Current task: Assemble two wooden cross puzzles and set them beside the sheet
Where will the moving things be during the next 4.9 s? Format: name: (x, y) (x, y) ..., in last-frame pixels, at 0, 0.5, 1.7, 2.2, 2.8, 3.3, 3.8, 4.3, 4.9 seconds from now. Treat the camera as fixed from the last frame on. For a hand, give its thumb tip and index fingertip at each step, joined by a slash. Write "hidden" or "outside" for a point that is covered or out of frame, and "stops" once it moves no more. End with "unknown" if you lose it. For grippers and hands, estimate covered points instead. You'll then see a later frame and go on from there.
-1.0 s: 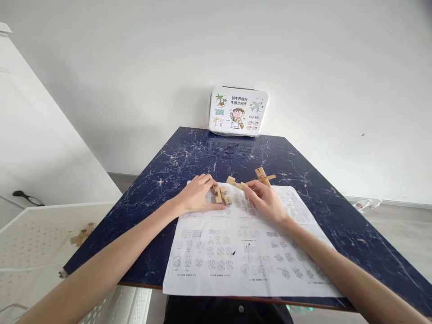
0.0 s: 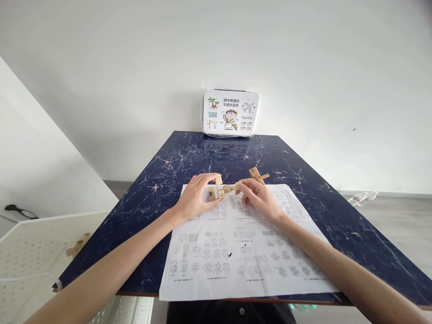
light wooden cross puzzle: (217, 187) (216, 181) (221, 184) (223, 186) (225, 196) (229, 200) (222, 187) (216, 182) (214, 179)
notched light wooden puzzle piece: (229, 188) (233, 182) (237, 179) (227, 192) hidden hidden hidden hidden hidden
left hand: (221, 199)/(221, 177) (222, 194)/(216, 173) (222, 187)/(226, 194) (227, 196)/(224, 179) (230, 203)/(231, 190) (235, 223)/(235, 191) (228, 202)/(223, 181) (221, 189)/(218, 179) (221, 187)/(215, 174)
right hand: (240, 184)/(237, 188) (244, 181)/(236, 183) (238, 185)/(235, 186) (237, 188)/(227, 193) (236, 188)/(231, 191) (235, 188)/(230, 193) (237, 186)/(232, 192) (230, 198)/(230, 199) (227, 206)/(223, 203)

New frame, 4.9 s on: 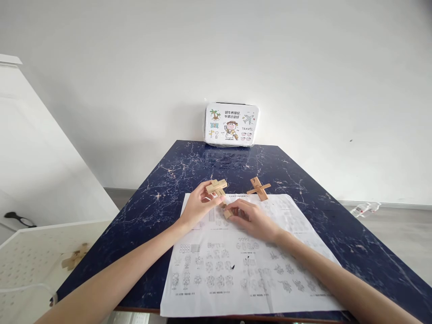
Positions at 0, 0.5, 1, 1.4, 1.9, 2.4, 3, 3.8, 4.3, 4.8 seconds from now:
light wooden cross puzzle: (217, 188) (227, 199) (229, 202) (229, 205) (229, 207) (230, 208) (231, 211) (241, 191) (238, 192) (246, 187)
light wooden puzzle bar: (227, 212) (239, 202) (236, 204) (235, 207) hidden hidden hidden hidden hidden hidden
left hand: (225, 197)/(219, 183) (233, 215)/(229, 189) (231, 216)/(229, 194) (232, 219)/(230, 197) (231, 223)/(230, 200) (232, 224)/(233, 198) (234, 228)/(234, 200) (228, 213)/(230, 200) (221, 219)/(223, 224) (224, 220)/(227, 224)
right hand: (231, 216)/(226, 212) (244, 201)/(238, 201) (241, 204)/(237, 199) (238, 208)/(235, 198) (236, 214)/(236, 200) (235, 213)/(231, 200) (240, 204)/(245, 222) (248, 189)/(248, 200) (231, 213)/(229, 212) (234, 209)/(233, 200)

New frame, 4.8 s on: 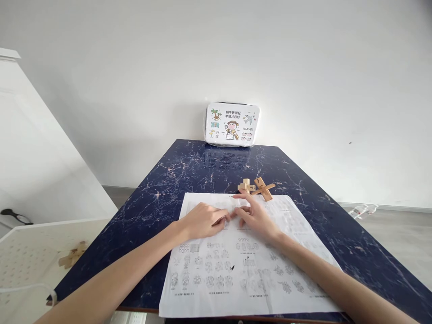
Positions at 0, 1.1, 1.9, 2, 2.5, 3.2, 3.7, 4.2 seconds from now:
right hand: (234, 209)/(233, 200) (232, 218)/(229, 221) stops

